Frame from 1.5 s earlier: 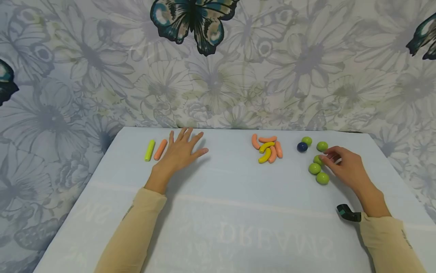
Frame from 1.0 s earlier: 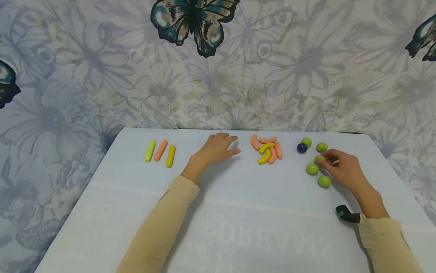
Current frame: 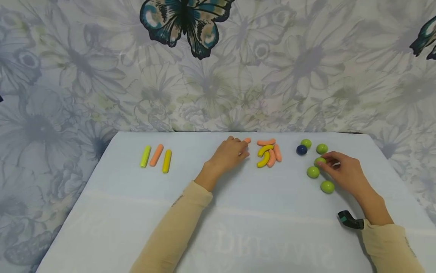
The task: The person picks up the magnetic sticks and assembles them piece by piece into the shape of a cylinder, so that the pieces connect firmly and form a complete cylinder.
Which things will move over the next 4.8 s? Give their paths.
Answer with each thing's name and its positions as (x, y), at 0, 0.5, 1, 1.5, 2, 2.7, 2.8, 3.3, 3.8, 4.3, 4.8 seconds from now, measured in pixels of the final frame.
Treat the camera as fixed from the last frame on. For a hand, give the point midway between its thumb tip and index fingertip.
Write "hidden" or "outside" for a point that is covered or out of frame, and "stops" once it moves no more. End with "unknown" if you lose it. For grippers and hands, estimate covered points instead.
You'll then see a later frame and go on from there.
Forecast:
curved pink magnetic stick: (245, 143) (233, 142) (226, 143) (226, 147) (225, 149) (227, 152) (227, 152) (227, 153) (225, 152) stops
green magnetic ball: (320, 162) (320, 162) (317, 158) (293, 157) (254, 149) (239, 153) (239, 153) (237, 153) (234, 151) stops
left hand: (241, 153) (226, 151) (219, 148) (217, 151) (220, 149) (223, 152) (223, 153) (225, 153) (221, 152) stops
right hand: (314, 161) (315, 160) (311, 157) (286, 157) (248, 149) (232, 154) (231, 154) (238, 149) (278, 134) (316, 136) (316, 147)

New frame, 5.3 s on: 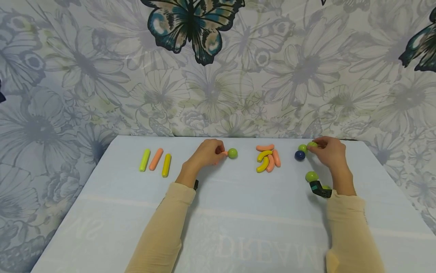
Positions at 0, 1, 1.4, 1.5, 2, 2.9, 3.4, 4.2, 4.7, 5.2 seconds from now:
curved pink magnetic stick: (277, 158) (277, 158) (277, 158) (277, 158) (277, 158) (277, 158) (277, 157) (276, 155) (277, 154) (277, 146)
green magnetic ball: (312, 146) (281, 139) (259, 146) (254, 149) (237, 163) (229, 169) stops
right hand: (305, 144) (275, 137) (251, 145) (246, 148) (230, 163) (220, 170) (254, 150) (268, 153) (269, 151) (268, 144)

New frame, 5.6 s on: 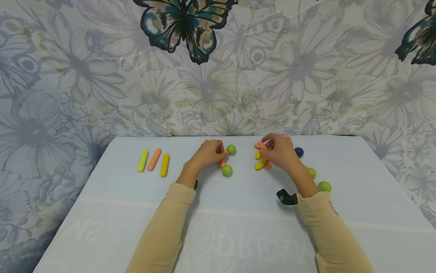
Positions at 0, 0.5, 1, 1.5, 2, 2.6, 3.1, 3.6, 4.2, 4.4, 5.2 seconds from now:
curved pink magnetic stick: (262, 146) (247, 156) (246, 158) (246, 159) (244, 160) (234, 150) stops
green magnetic ball: (231, 150) (233, 151) (235, 153) (235, 153) (232, 154) (221, 149) stops
green magnetic ball: (277, 145) (277, 145) (277, 145) (277, 145) (277, 145) (277, 145) (277, 144) (271, 141) (246, 153) (243, 157) (243, 156)
left hand: (219, 155) (221, 155) (223, 157) (226, 154) (228, 156) (218, 151) (216, 150) (216, 150) (216, 150) (220, 149) (225, 155)
right hand: (255, 146) (241, 156) (238, 156) (236, 156) (241, 151) (270, 137) (269, 143) (263, 139) (238, 152) (235, 156) (234, 156)

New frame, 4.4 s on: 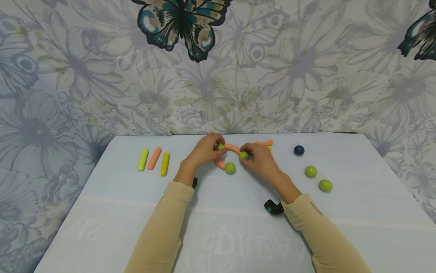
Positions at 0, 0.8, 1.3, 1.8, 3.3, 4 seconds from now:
curved pink magnetic stick: (264, 143) (264, 143) (264, 143) (264, 143) (264, 138) (244, 159)
right hand: (235, 155) (234, 155) (249, 143) (263, 143) (259, 132) (240, 149)

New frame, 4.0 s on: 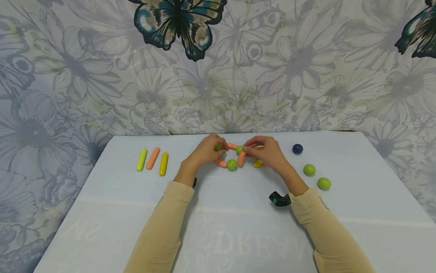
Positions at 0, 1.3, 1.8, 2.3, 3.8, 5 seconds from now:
left hand: (221, 151) (221, 151) (221, 151) (220, 150) (206, 137) (136, 154)
right hand: (239, 148) (233, 151) (230, 153) (232, 156) (232, 153) (235, 150)

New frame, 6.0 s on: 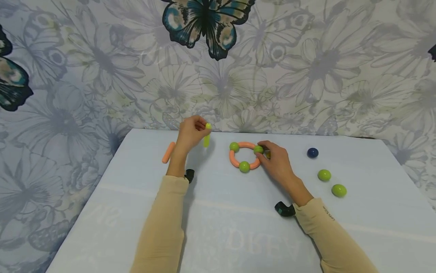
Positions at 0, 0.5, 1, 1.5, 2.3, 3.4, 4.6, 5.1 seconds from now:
curved pink magnetic stick: (232, 159) (232, 159) (232, 159) (233, 159) (231, 158) (229, 156) (234, 146) (236, 144)
curved pink magnetic stick: (247, 145) (246, 145) (246, 145) (246, 144) (248, 146) (251, 156) (254, 154) (255, 153)
curved pink magnetic stick: (255, 164) (256, 163) (255, 164) (255, 164) (253, 167) (242, 175) (236, 166) (236, 164)
green magnetic ball: (234, 147) (234, 148) (234, 147) (234, 147) (235, 147) (239, 150) (246, 145) (248, 144)
green magnetic ball: (245, 167) (244, 166) (245, 167) (244, 167) (240, 168) (229, 168) (227, 155) (227, 152)
green magnetic ball: (258, 150) (258, 150) (257, 149) (257, 149) (259, 154) (255, 167) (250, 165) (250, 164)
straight lime magnetic stick: (207, 135) (233, 133) (235, 136) (235, 136) (236, 136) (240, 139) (248, 133) (249, 132)
straight pink magnetic stick: (168, 152) (168, 152) (168, 152) (168, 152) (168, 151) (173, 138) (216, 135) (227, 136)
left hand: (203, 128) (229, 128) (230, 139) (224, 139) (163, 147) (169, 134) (211, 131) (222, 132)
right hand: (252, 149) (251, 149) (251, 149) (250, 149) (250, 152) (250, 159) stops

